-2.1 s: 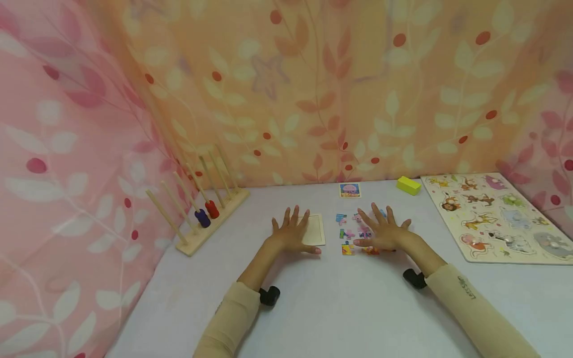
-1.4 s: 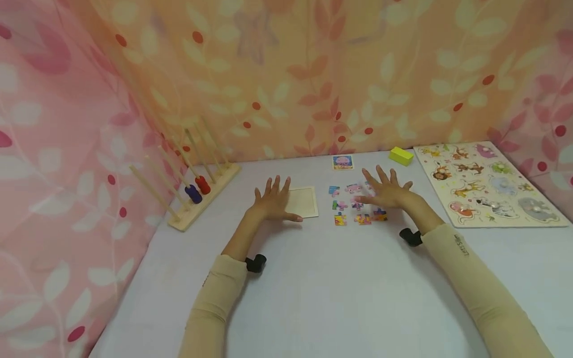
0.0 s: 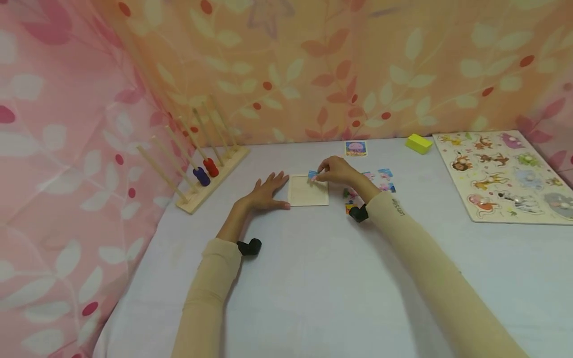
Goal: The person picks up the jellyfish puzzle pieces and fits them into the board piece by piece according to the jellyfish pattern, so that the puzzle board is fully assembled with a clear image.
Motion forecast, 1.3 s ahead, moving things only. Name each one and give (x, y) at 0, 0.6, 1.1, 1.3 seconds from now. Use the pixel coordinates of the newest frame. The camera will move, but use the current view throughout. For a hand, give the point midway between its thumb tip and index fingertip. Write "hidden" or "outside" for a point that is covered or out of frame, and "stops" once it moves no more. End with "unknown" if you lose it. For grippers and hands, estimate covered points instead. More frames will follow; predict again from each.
blue top-left corner puzzle piece: (312, 176) (298, 181) stops
right hand: (317, 177) (300, 181) stops

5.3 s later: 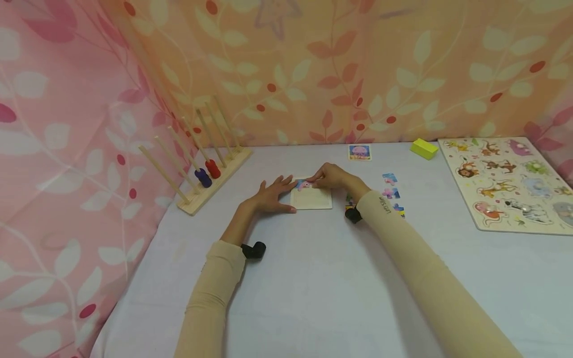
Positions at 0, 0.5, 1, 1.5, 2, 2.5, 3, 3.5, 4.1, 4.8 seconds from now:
blue top-right corner puzzle piece: (389, 178) (389, 178) (389, 178) (390, 179) (391, 177) (341, 174) (322, 184) stops
right hand: (310, 183) (343, 173) (392, 172) (394, 179) (392, 179) (343, 176) (324, 183) (316, 185) (317, 185) (323, 179)

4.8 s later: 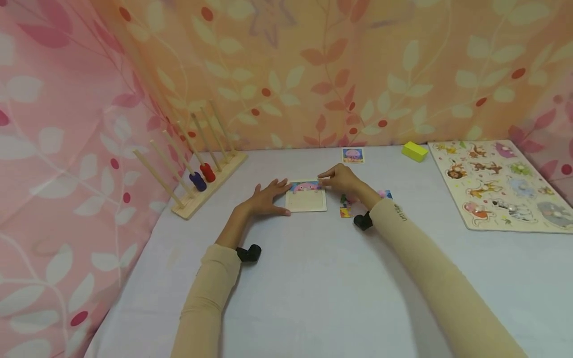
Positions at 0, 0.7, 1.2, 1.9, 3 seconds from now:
green and pink left-edge puzzle piece: (345, 199) (345, 199) (346, 199) (312, 190) (294, 192)
right hand: (318, 181) (350, 201) (350, 201) (315, 191) (296, 196)

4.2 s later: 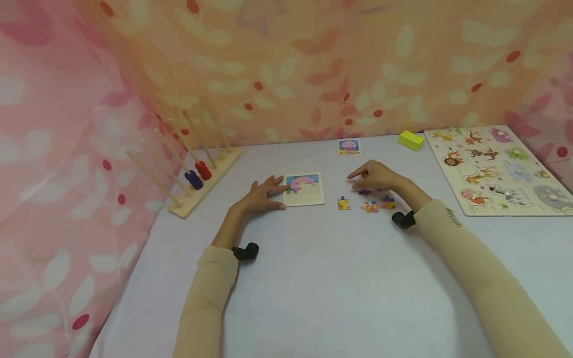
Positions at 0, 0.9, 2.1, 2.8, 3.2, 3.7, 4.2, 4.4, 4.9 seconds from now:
pink center puzzle piece: (364, 192) (361, 189) (304, 190) stops

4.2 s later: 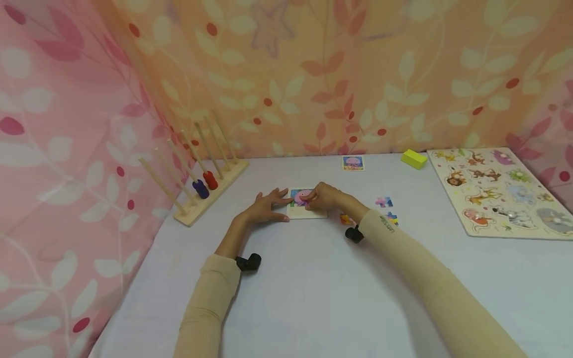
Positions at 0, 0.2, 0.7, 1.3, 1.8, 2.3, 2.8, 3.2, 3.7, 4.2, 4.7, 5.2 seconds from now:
pink and blue right-edge puzzle piece: (384, 202) (384, 202) (384, 202) (384, 202) (384, 200) (353, 194) (318, 200) stops
right hand: (303, 204) (305, 204) (313, 198) (377, 190) (388, 201) (359, 195) (322, 201) (316, 200) (315, 201) (331, 200) (349, 217) (349, 219)

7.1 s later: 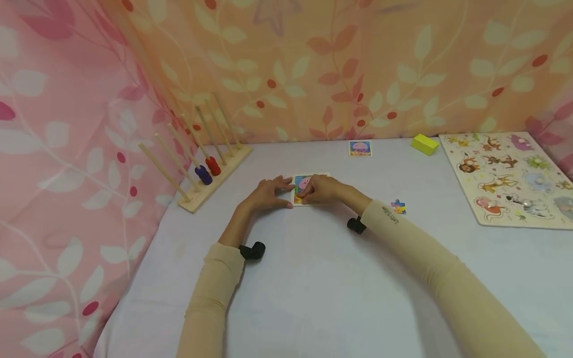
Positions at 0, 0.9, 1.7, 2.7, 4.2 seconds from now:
orange and pink bottom-edge puzzle piece: (378, 212) (378, 212) (380, 213) (364, 205) (310, 199)
right hand: (299, 200) (318, 197) (382, 216) (366, 208) (308, 199)

